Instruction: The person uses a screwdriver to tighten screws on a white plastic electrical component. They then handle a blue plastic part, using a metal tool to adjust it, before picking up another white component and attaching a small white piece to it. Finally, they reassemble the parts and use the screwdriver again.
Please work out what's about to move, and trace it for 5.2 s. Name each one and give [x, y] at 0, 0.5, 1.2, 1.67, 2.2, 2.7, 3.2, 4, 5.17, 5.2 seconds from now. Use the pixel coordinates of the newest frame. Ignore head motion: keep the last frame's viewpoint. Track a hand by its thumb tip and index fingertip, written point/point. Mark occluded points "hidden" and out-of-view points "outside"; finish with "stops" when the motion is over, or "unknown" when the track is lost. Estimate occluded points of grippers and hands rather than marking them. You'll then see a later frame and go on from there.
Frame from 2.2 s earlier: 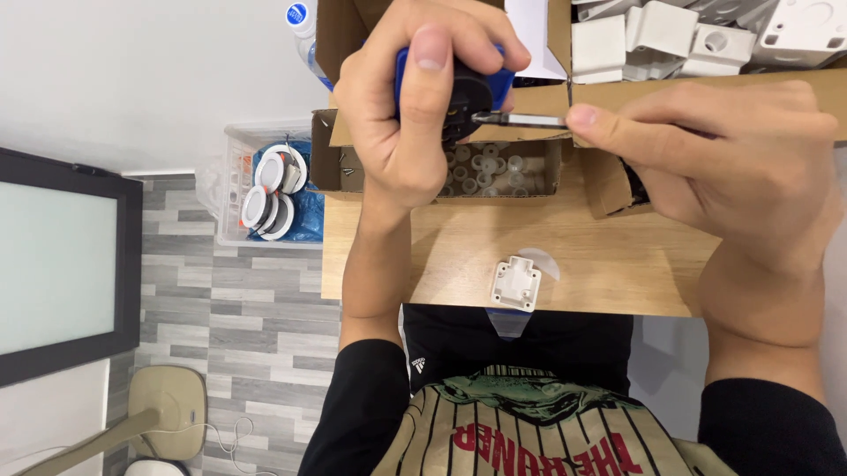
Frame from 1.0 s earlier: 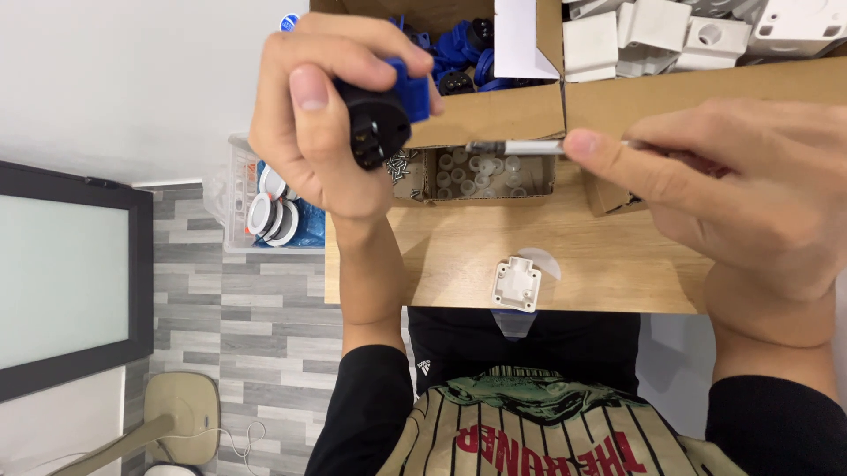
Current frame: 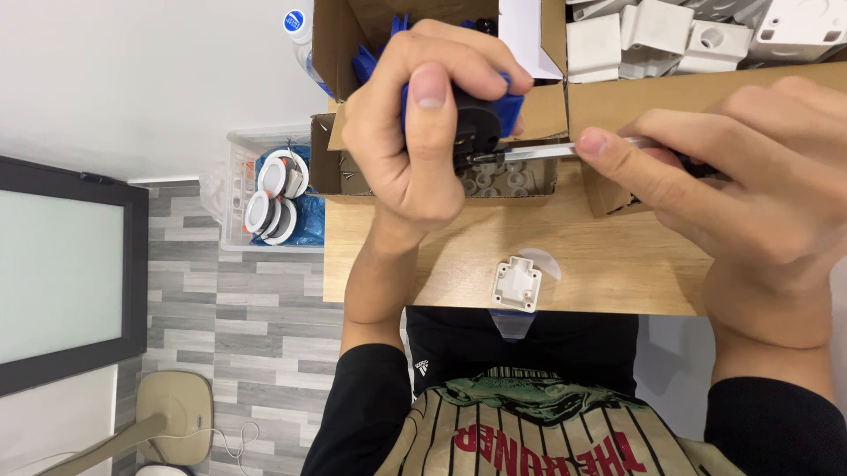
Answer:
blue and black socket with flip lid: [468, 116] [465, 142] [512, 69] [569, 59] [597, 91] [602, 95] [602, 102] [612, 129] [594, 168] [590, 168]
screwdriver with orange handle: [633, 143] [553, 167] [736, 27] [708, 54] [692, 159] [688, 159] [693, 166] [731, 175] outside [825, 168]
left hand: [428, 71]/[490, 87] [424, 105]/[480, 111] [549, 115]/[520, 12] [553, 82]/[590, 6] [569, 69]/[630, 13] [581, 73]/outside [584, 81]/outside [565, 85]/[660, 19] [556, 115]/[686, 113] [555, 113]/[686, 111]
right hand: [655, 118]/[584, 128] [632, 113]/[574, 154] [775, 28]/[769, 3] [715, 76]/[715, 14] [577, 126]/[646, 32] [571, 119]/[630, 46] [573, 123]/[632, 57] [582, 181]/[640, 76] [740, 211]/[748, 118] [702, 234]/[751, 125]

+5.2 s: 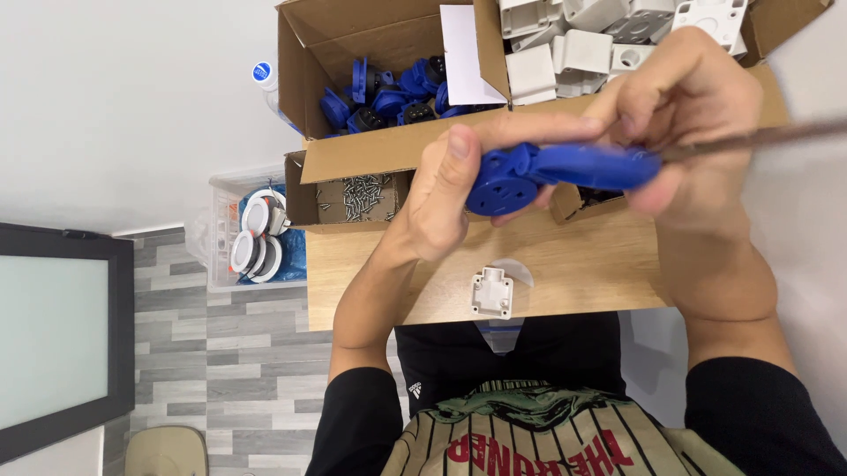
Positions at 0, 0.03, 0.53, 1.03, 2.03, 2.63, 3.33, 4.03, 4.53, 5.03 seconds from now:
blue and black socket with flip lid: [516, 177] [513, 177] [515, 191] [510, 184] [412, 125] [285, 62] [269, 54] [291, 57] [309, 68] [302, 43]
screwdriver with orange handle: [721, 145] [701, 159] [624, 230] [612, 232] [625, 188] [550, 247] [514, 270] [522, 258] [523, 266] [521, 266]
left hand: [465, 135]/[583, 124] [464, 134]/[584, 122] [458, 150]/[568, 115] [465, 167]/[561, 108] [477, 144]/[386, 100] [240, 69]/[216, 0] [199, 41]/[248, 15] [242, 34]/[274, 16] [273, 34]/[305, 39] [342, 14]/[321, 24]
right hand: [638, 201]/[640, 123] [616, 225]/[643, 129] [514, 255]/[626, 233] [508, 217]/[608, 203] [512, 182]/[569, 89] [508, 257]/[508, 201] [485, 283]/[479, 264] [487, 298]/[486, 261] [495, 323]/[480, 269] [503, 298]/[479, 268]

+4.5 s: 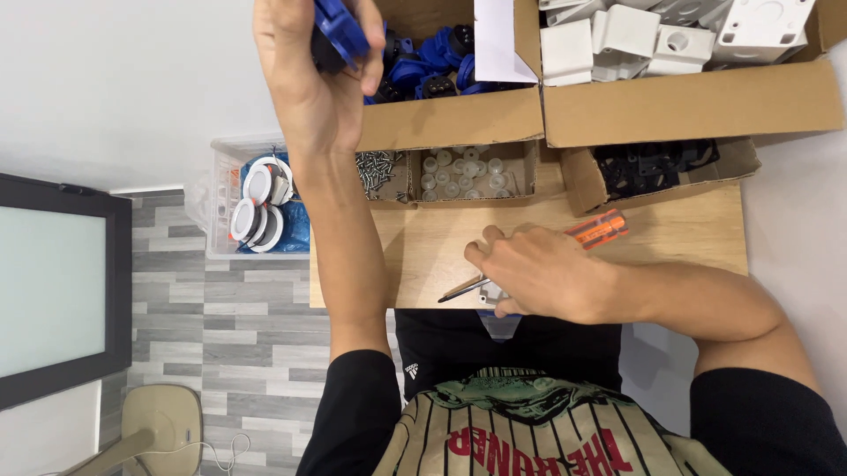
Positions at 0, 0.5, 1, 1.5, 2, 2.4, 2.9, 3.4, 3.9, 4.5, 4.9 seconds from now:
blue and black socket with flip lid: [336, 33] [328, 3] [469, 28] [469, 28] [469, 28] [469, 28] [469, 28] [469, 28] hidden hidden hidden
screwdriver with orange handle: [536, 260] [536, 260] [618, 201] [656, 212] [670, 235] [670, 209] [660, 213] [663, 215] [656, 218] [625, 258] [631, 236]
white plastic junction box: [494, 292] [496, 283] [551, 159] [573, 155] [581, 167] [548, 103] [536, 128] [539, 117] [538, 123] [459, 267] [480, 270]
left hand: outside outside [458, 30]/outside [550, 212]/[586, 72] [516, 195]/[586, 81] [567, 199]/[501, 10] [570, 171]/[483, 93] [553, 149]/[491, 107] [551, 130]/[496, 85] [484, 287]/[439, 246] [501, 293]/[465, 248]
right hand: [502, 316]/[492, 261] [514, 292]/[491, 259] [544, 223]/[556, 117] [555, 200]/[587, 113] [559, 209]/[614, 149] [550, 177]/[643, 101] [553, 171]/[624, 103] [561, 180]/[626, 107] [556, 282]/[613, 108] [613, 258]/[584, 253] [620, 231]/[593, 232]

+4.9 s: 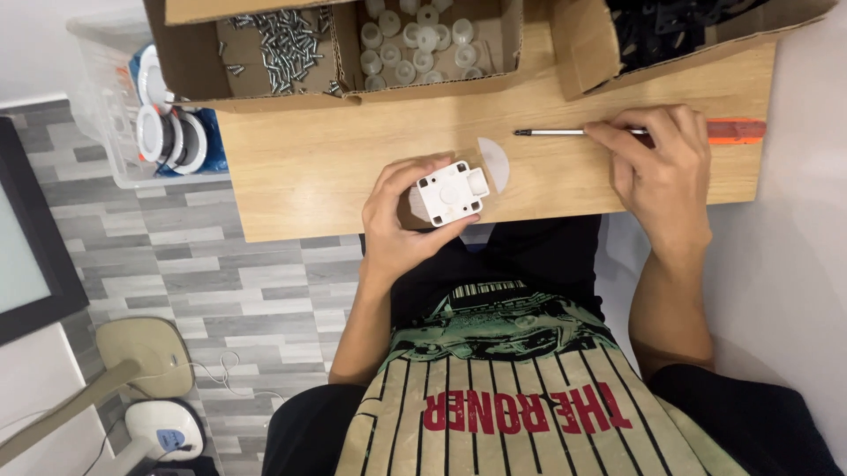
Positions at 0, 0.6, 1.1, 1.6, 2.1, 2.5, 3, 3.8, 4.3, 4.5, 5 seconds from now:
white plastic junction box: [451, 193] [459, 199] [478, 202] [500, 203] stops
thin white half-round plastic piece: [494, 163] [500, 162] [553, 217] [542, 213] [549, 202] [551, 202] [552, 200] [547, 204] [548, 203] [546, 196] [533, 169]
left hand: [478, 216]/[431, 165] [480, 222]/[441, 165] [497, 225]/[461, 170] [520, 225]/[492, 170] [522, 221]/[495, 168] [523, 222]/[495, 168] [522, 224]/[494, 169] [521, 223]/[493, 168] [520, 221]/[493, 167] [519, 226]/[492, 168] [518, 229]/[487, 166]
right hand: [623, 123]/[590, 127] [495, 237]/[502, 182] [574, 217]/[578, 213] [527, 218]/[518, 208] [520, 215]/[515, 206] [521, 212]/[515, 211] [521, 208]/[517, 210] [514, 216]/[514, 213] [514, 215]/[514, 212] [512, 204]/[512, 202] [495, 176]/[504, 173]

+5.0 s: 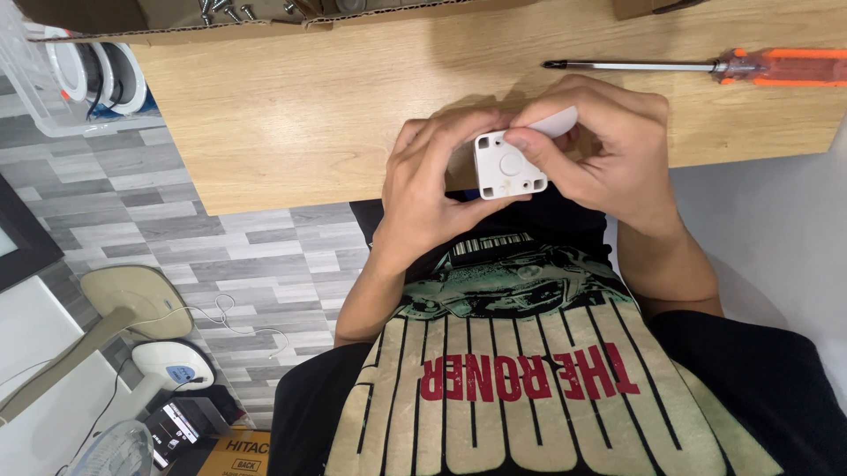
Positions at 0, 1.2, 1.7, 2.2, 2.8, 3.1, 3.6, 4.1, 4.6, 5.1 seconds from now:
white plastic junction box: [510, 165] [509, 169] [510, 170] [509, 169] [507, 170] outside hidden hidden hidden hidden
thin white half-round plastic piece: [555, 123] [551, 119] [548, 116] [540, 122] [631, 108] [608, 122] [596, 126] [510, 106] [505, 113] [498, 102]
left hand: [527, 191]/[493, 114] [526, 200]/[491, 121] [526, 202]/[491, 122] [527, 200]/[491, 117] [531, 202]/[518, 129] outside [604, 27]/outside outside outside outside
right hand: [504, 132]/[516, 127] [500, 132]/[511, 125] [498, 131]/[511, 126] [501, 129]/[509, 131] [587, 105]/[589, 107] [570, 130]/[571, 130] [559, 136]/[562, 133] [516, 114]/[517, 117] [521, 128]/[520, 127] [507, 114]/[508, 116]

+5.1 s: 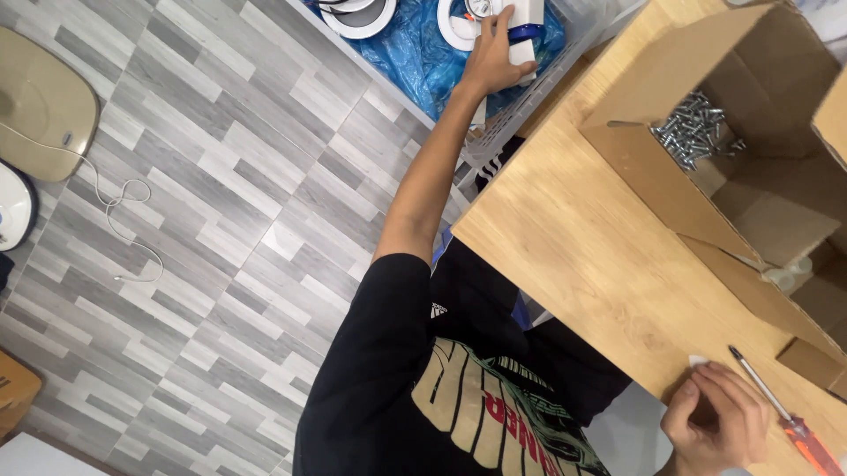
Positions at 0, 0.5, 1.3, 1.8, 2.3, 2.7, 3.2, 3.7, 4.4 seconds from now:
thin white half-round plastic piece: [697, 361] [697, 357] [720, 394] hidden hidden hidden hidden hidden hidden
assembled white box with blue socket: [525, 19] [533, 56] [570, 226] [720, 447] [721, 449] [721, 445] [718, 447] [713, 460] [732, 456]
right hand: [702, 374]/[697, 374] [699, 369]/[696, 369] [724, 419]/[717, 417] [661, 416]/[739, 410] [661, 409]/[737, 405] [665, 411]/[732, 407] [654, 403]/[729, 399] [647, 399]/[721, 394] [652, 395]/[731, 400]

